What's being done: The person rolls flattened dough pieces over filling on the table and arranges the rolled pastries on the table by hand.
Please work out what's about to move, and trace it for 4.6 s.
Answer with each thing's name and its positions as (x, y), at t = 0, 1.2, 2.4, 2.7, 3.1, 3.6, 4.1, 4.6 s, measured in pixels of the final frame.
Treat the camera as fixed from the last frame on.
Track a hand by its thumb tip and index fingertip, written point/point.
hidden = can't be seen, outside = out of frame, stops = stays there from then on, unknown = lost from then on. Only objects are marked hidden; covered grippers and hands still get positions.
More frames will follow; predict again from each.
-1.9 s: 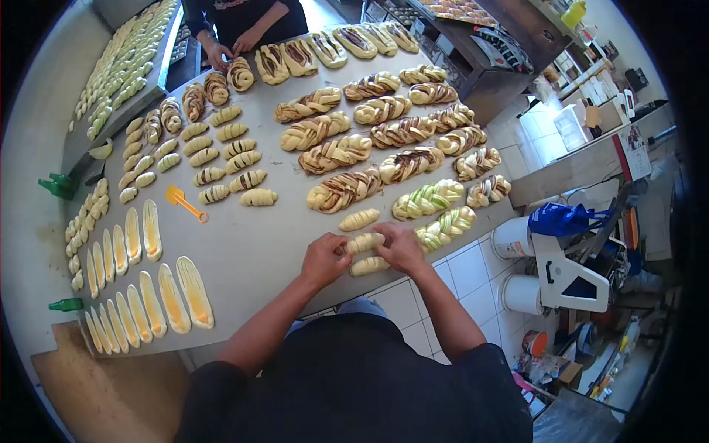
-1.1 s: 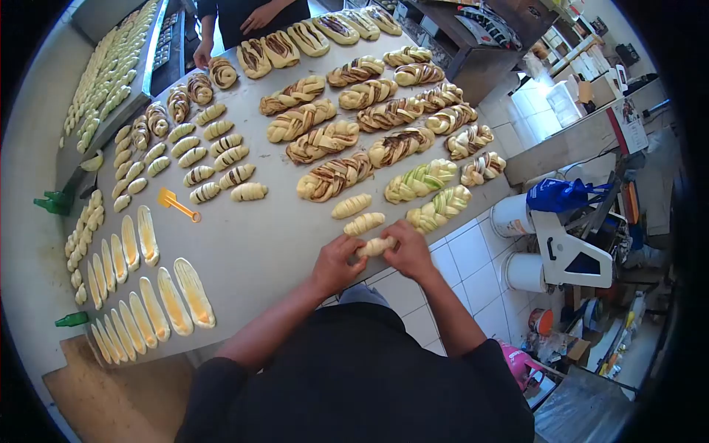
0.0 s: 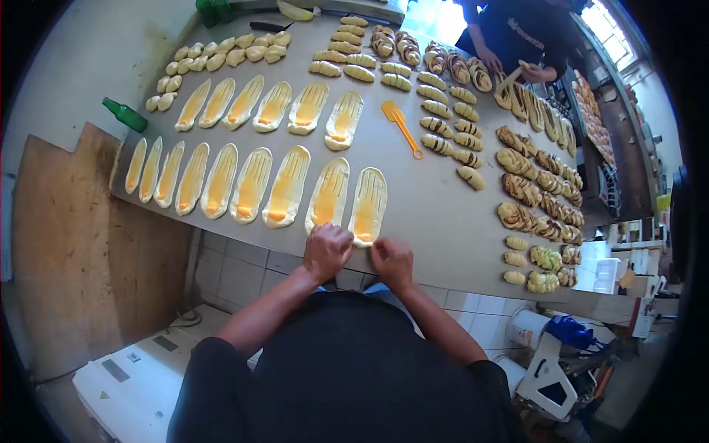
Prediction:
dough piece with orange filling: (368, 207) (373, 189) (445, 203) (492, 233) stops
left hand: (350, 248)/(348, 241) (362, 196)/(358, 183) (441, 206)/(444, 195) (487, 236)/(490, 225) (392, 186)/(391, 171) (312, 235)/(307, 220) (309, 212)/(307, 202) (315, 194)/(313, 181)
right hand: (370, 251)/(375, 246) (384, 203)/(388, 192) (457, 210)/(456, 198) (502, 243)/(503, 227) (486, 227)/(494, 215) (329, 241)/(334, 235) (340, 219)/(343, 209) (339, 200)/(345, 193)

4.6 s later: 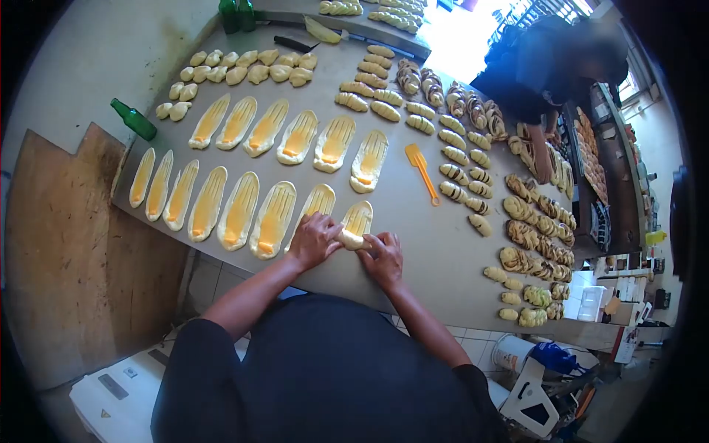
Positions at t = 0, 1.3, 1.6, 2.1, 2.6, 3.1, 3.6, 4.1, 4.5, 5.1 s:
dough piece with orange filling: (354, 229) (394, 216) (461, 277) (489, 292) stops
dough piece with orange filling: (316, 208) (316, 208) (316, 208) (316, 208) (311, 225) (311, 221) (312, 219) (317, 211) (321, 202) (325, 192)
left hand: (342, 238)/(341, 226) (379, 198)/(380, 165) (333, 203)/(332, 175) (335, 211)/(338, 184) (281, 257)/(282, 245) (285, 247)/(286, 239) (291, 240)/(292, 229) (302, 223)/(298, 211) (308, 207)/(306, 197) (316, 199)/(314, 179)
right hand: (363, 245)/(369, 238) (399, 223)/(401, 206) (467, 280)/(471, 272) (486, 292)/(492, 292) (333, 271)/(335, 265) (317, 255)/(318, 253) (318, 250)/(321, 242) (320, 230)/(327, 221) (326, 218)/(334, 209) (329, 203)/(334, 194)

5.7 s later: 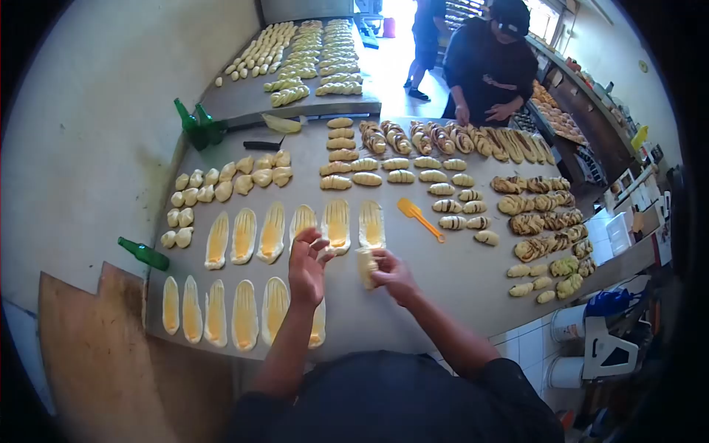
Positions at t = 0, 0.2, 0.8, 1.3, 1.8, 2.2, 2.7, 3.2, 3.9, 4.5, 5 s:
dough piece with orange filling: (367, 268) (382, 280) (415, 302) (531, 307) stops
left hand: (319, 249)/(320, 234) (288, 243)/(319, 230) (364, 274)/(373, 263) (336, 291)/(349, 281) (403, 291)/(404, 285) (444, 292)/(445, 285) (500, 296)/(498, 289) (519, 296)/(520, 286) (452, 312)/(453, 299) (371, 274)/(366, 258) (360, 248)/(358, 243)
right hand: (371, 276)/(368, 257) (385, 284)/(384, 266) (422, 306)/(418, 288) (533, 303)/(537, 306) (536, 289)/(545, 279) (514, 280)/(516, 268) (535, 293)/(535, 283) (529, 290)/(528, 281) (520, 307)/(534, 295) (443, 279)/(443, 272) (386, 248)/(387, 244)

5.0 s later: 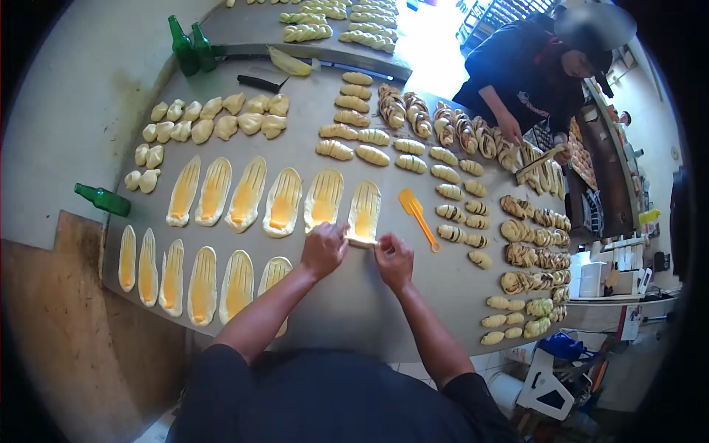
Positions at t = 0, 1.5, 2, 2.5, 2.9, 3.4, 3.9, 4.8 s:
dough piece with orange filling: (363, 215) (366, 193) (375, 180) (434, 263) (483, 286) stops
left hand: (347, 242)/(346, 236) (361, 192)/(357, 183) (366, 175)/(367, 162) (426, 265)/(432, 254) (479, 291)/(483, 282) (476, 263)/(479, 250) (475, 263)/(477, 248) (481, 299)/(491, 282)
right hand: (376, 247)/(378, 244) (378, 203)/(384, 191) (384, 181)/(387, 168) (444, 270)/(451, 252) (494, 293)/(496, 283) (493, 274)/(499, 263) (488, 267)/(491, 257) (516, 323)/(525, 315)

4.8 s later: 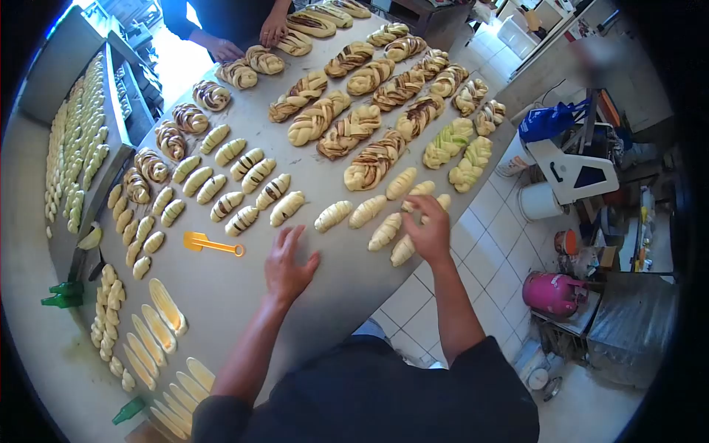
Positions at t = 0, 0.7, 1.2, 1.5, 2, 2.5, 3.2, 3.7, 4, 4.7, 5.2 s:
dough piece with orange filling: (201, 374) (201, 374) (212, 381) (215, 377) (209, 374) (203, 375) (194, 364) (185, 362) (222, 355) (336, 249) (336, 249)
left hand: (314, 253)/(303, 228) (227, 364)/(215, 355) (225, 415)/(214, 411) (230, 412)/(223, 409) (211, 402)/(207, 399) (203, 396)/(195, 391) (190, 378)/(180, 371) (186, 369)/(180, 361) (146, 385)/(129, 377) (174, 382)/(164, 374) (182, 342)/(178, 338)
right hand: (404, 218)/(407, 197) (378, 264)/(391, 234) (239, 406)/(234, 403) (237, 404)/(235, 402) (226, 391)/(221, 387) (214, 385)/(208, 380) (202, 369)/(194, 358) (191, 365)/(186, 362) (222, 367)/(211, 340) (284, 270)/(302, 252) (185, 332)/(184, 328)

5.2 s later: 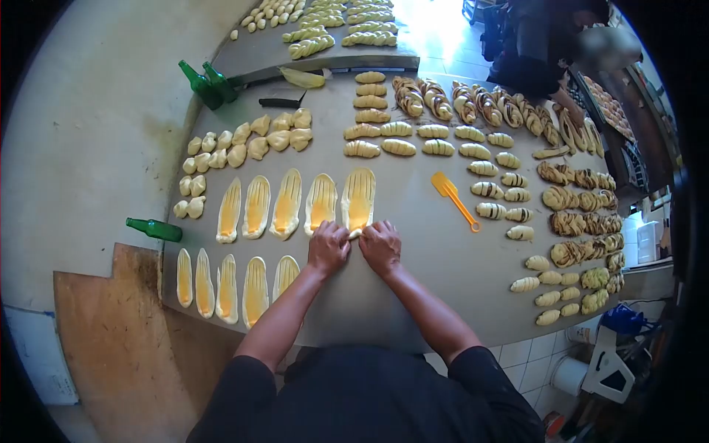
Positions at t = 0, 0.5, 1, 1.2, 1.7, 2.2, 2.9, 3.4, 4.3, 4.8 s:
dough piece with orange filling: (358, 203) (357, 195) (357, 187) (357, 184) (359, 175) (355, 164) (524, 309) (528, 308) (500, 315) (500, 315)
left hand: (346, 242)/(347, 234) (344, 219)/(343, 209) (344, 195)/(342, 188) (345, 188)/(344, 180) (352, 185)/(350, 172) (352, 174)/(351, 166) (371, 257)/(373, 220) (367, 279)/(370, 247) (307, 244)/(306, 236) (307, 224)/(305, 215)
right hand: (361, 236)/(365, 233) (369, 220)/(371, 212) (370, 202)/(373, 194) (369, 194)/(374, 185) (368, 188)/(377, 178) (365, 174)/(360, 165) (513, 310)/(525, 306) (516, 303)/(527, 303) (318, 240)/(324, 234) (328, 223)/(330, 219)

